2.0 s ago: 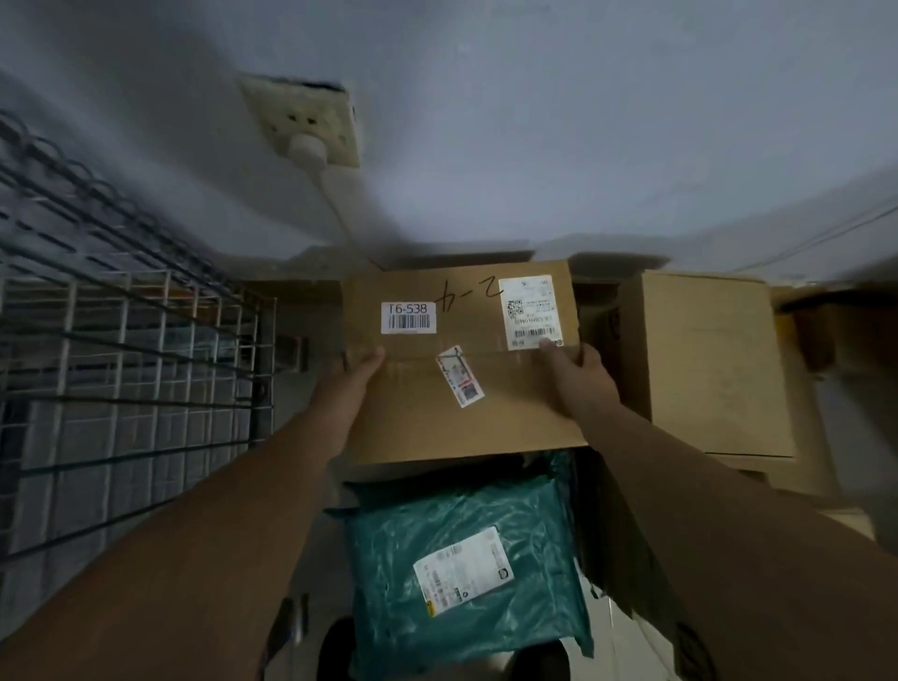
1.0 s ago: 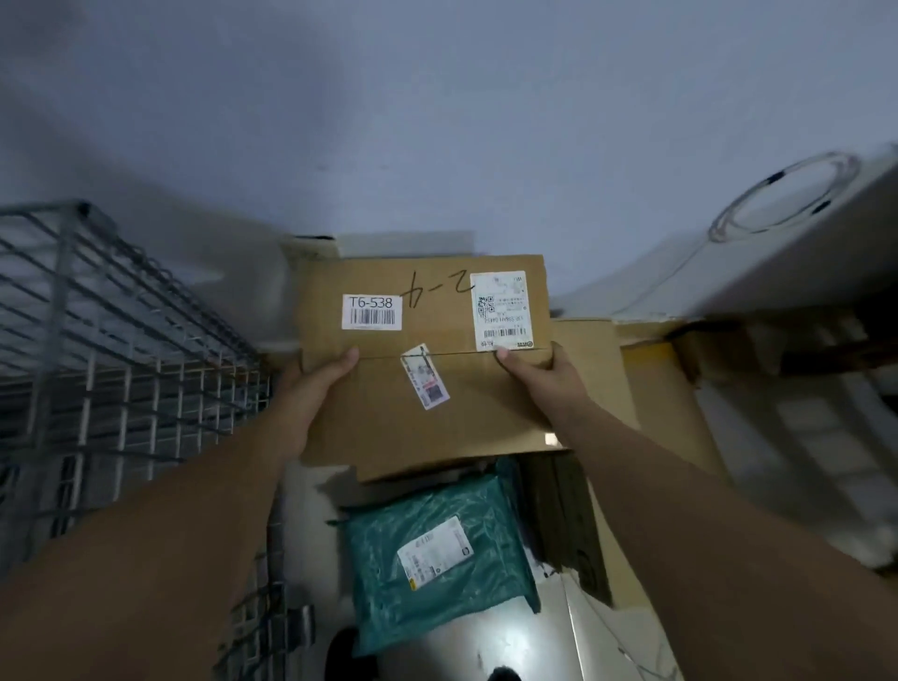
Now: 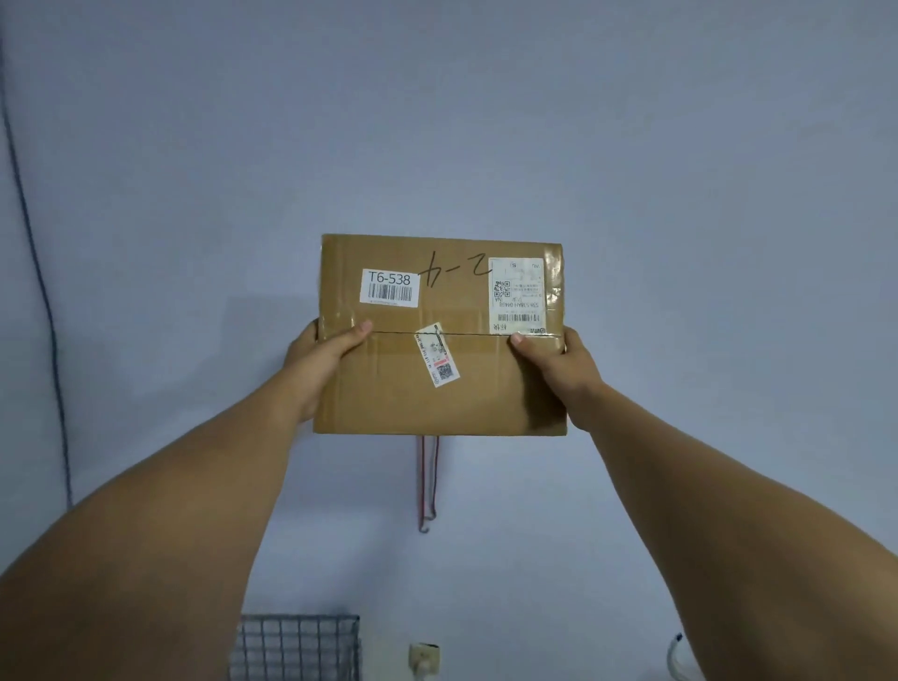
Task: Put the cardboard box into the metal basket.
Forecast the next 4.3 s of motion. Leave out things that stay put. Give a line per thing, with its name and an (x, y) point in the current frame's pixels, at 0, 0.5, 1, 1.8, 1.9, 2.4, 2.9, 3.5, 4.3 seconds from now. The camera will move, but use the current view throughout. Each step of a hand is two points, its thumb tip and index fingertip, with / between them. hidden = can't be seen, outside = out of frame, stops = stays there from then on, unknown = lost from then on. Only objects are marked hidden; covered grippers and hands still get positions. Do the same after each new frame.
cardboard box with white labels: (441, 336) (149, 323) (93, 485) outside outside outside outside stops
left hand: (374, 323)/(359, 317) (13, 299)/(22, 292) outside outside outside outside outside (108, 552)/(119, 533) (237, 346)/(260, 324)
right hand: (511, 336)/(539, 327) (209, 327)/(280, 315) (131, 477)/(178, 466) outside outside outside outside (144, 541)/(175, 523) (280, 350)/(330, 326)

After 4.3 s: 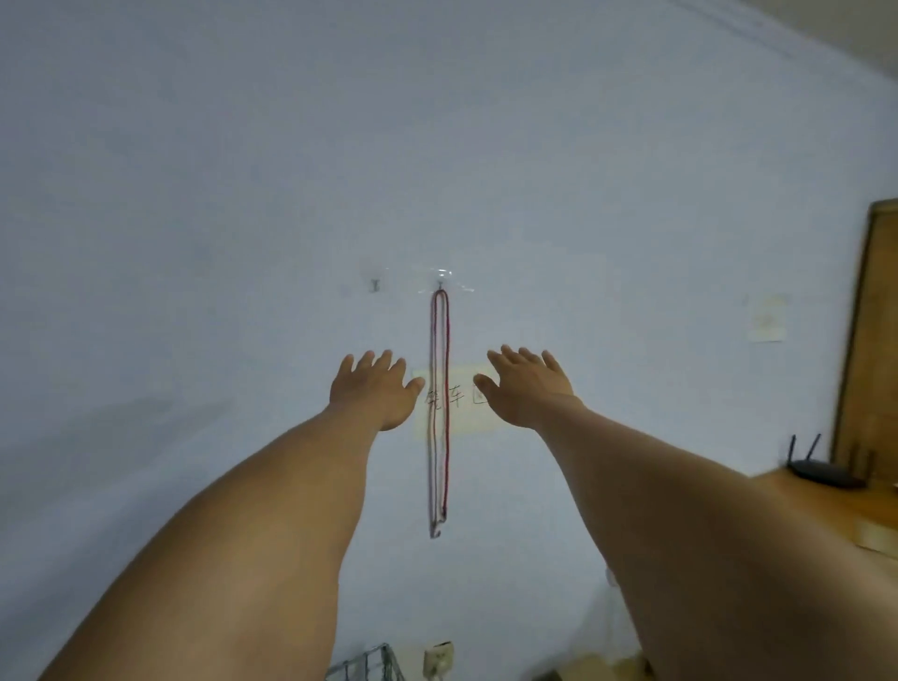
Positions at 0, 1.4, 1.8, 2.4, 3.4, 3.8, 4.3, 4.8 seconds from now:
cardboard box with yellow tape: hidden outside outside outside outside (530, 649) (581, 462) (590, 329)
left hand: (418, 376)/(400, 354) (547, 442)/(524, 434) (523, 594)/(502, 610) outside outside outside (544, 480)/(509, 473) (544, 341)/(495, 328)
right hand: (479, 372)/(491, 348) (583, 431)/(578, 419) (563, 581)/(560, 576) outside outside (546, 653)/(552, 637) (587, 468)/(583, 454) (592, 338)/(583, 324)

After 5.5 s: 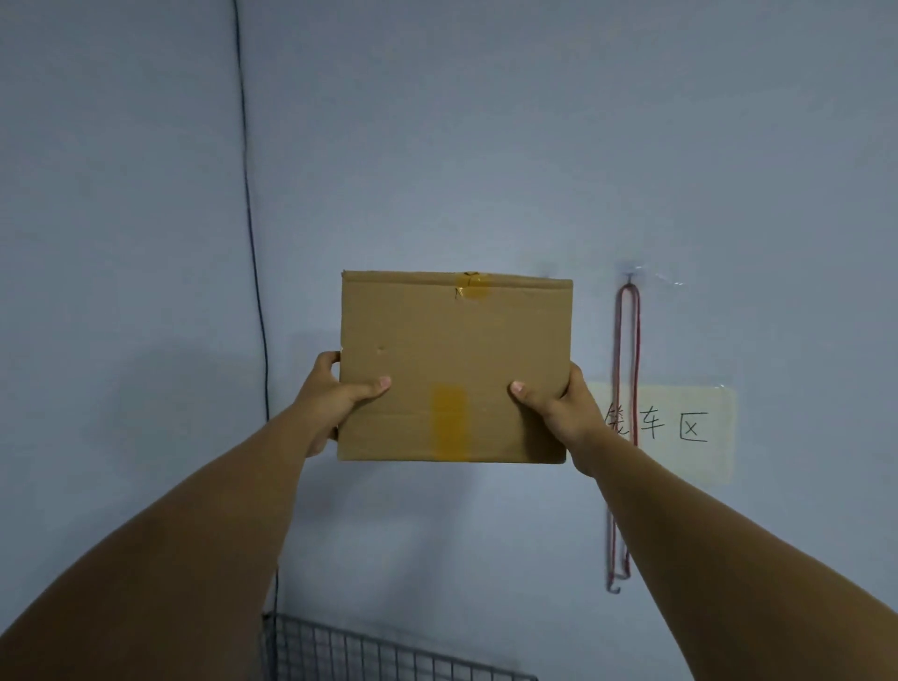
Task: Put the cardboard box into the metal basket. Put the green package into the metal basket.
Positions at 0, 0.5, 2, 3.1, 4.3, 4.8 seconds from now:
cardboard box with yellow tape: (455, 366) (384, 541) outside outside stops
left hand: (394, 379)/(354, 356) (332, 548)/(304, 532) outside (417, 649)/(412, 633) (679, 373)/(653, 350) (878, 418)/(817, 387)
right hand: (508, 383)/(546, 361) (416, 552)/(452, 534) outside (450, 659)/(466, 646) (799, 381)/(819, 352) outside

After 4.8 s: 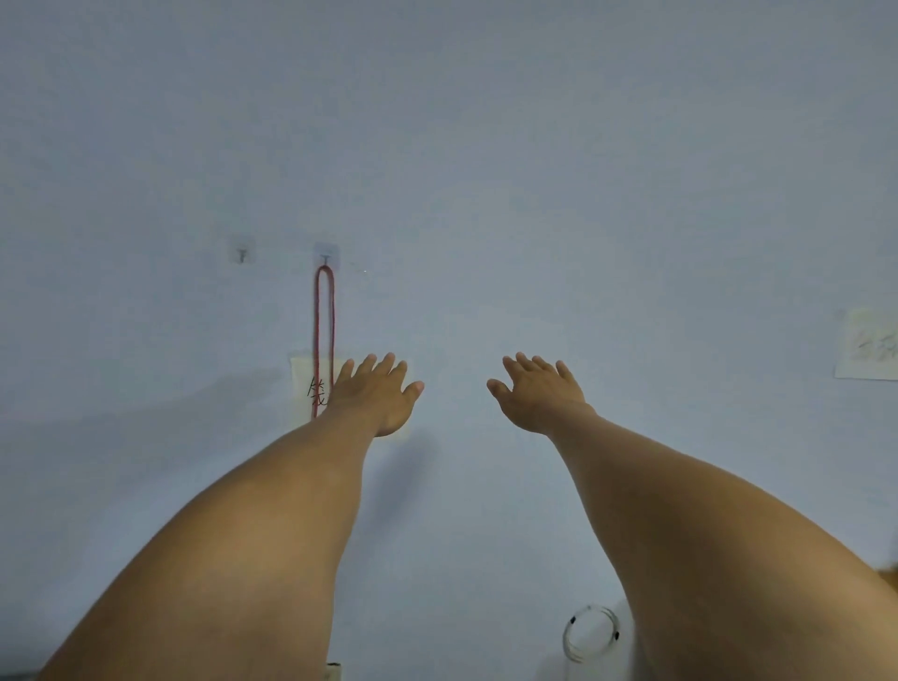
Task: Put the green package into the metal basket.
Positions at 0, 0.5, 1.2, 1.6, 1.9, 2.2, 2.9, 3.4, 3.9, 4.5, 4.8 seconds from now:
green package with white label: outside outside outside outside outside outside outside (359, 471) (193, 277) outside outside
left hand: (416, 379)/(401, 357) (417, 504)/(401, 487) outside outside outside outside outside (306, 464)/(300, 450) (54, 243)/(61, 241) outside outside
right hand: (495, 378)/(509, 355) (470, 499)/(484, 481) outside outside outside outside outside (413, 466)/(433, 454) (269, 262)/(307, 265) (62, 349)/(137, 359) (19, 431)/(77, 443)

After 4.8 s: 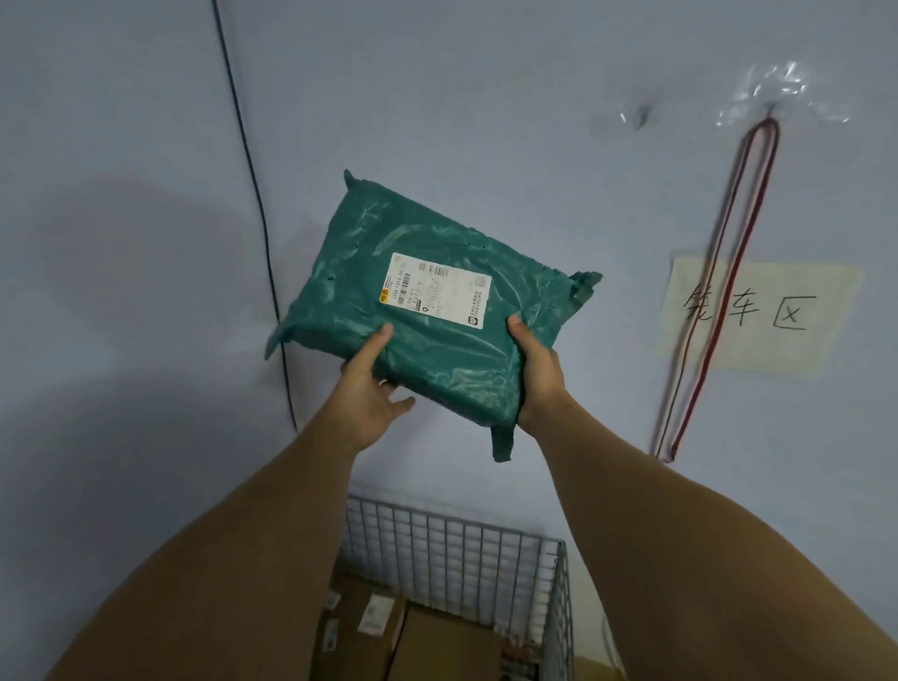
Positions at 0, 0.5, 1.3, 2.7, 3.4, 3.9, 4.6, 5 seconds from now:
green package with white label: (435, 299) (409, 496) outside outside hidden hidden hidden hidden
left hand: (399, 332)/(388, 341) (374, 472)/(383, 477) outside outside (370, 336)/(368, 318) (528, 180)/(523, 155) outside outside
right hand: (499, 322)/(510, 339) (489, 508)/(482, 530) outside outside (432, 342)/(453, 327) (603, 169)/(646, 144) outside outside

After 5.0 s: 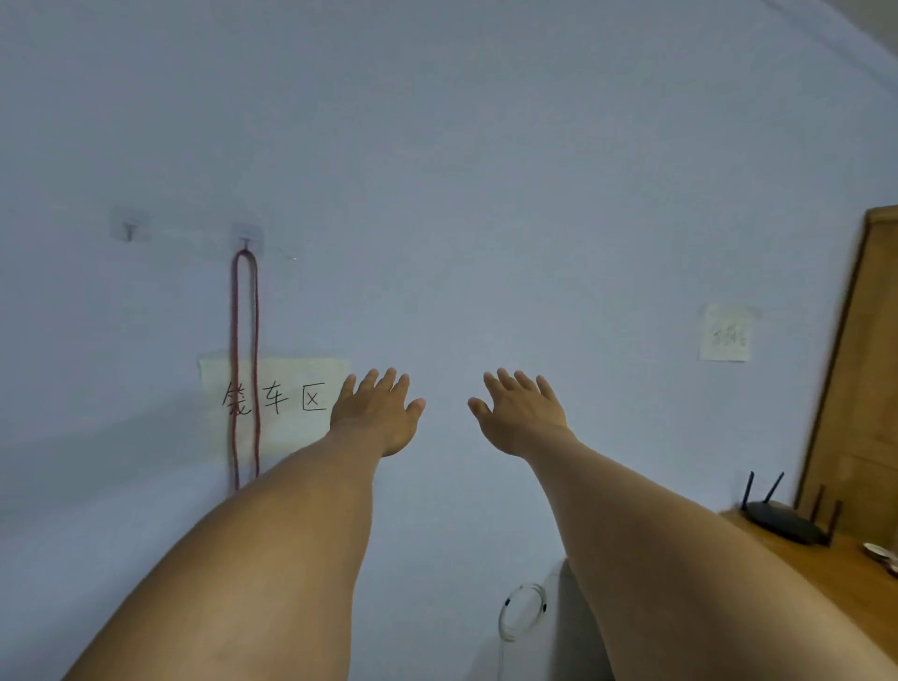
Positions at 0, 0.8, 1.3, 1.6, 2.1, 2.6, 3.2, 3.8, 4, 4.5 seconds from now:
plain green package: outside outside outside outside outside outside (393, 442) (260, 297) (43, 354) outside
left hand: (416, 393)/(401, 369) outside outside outside outside outside (345, 429)/(310, 422) (147, 239)/(90, 233) outside outside
right hand: (476, 393)/(490, 366) outside outside outside outside outside (447, 427)/(443, 422) (362, 284)/(351, 289) (194, 337)/(210, 335) outside

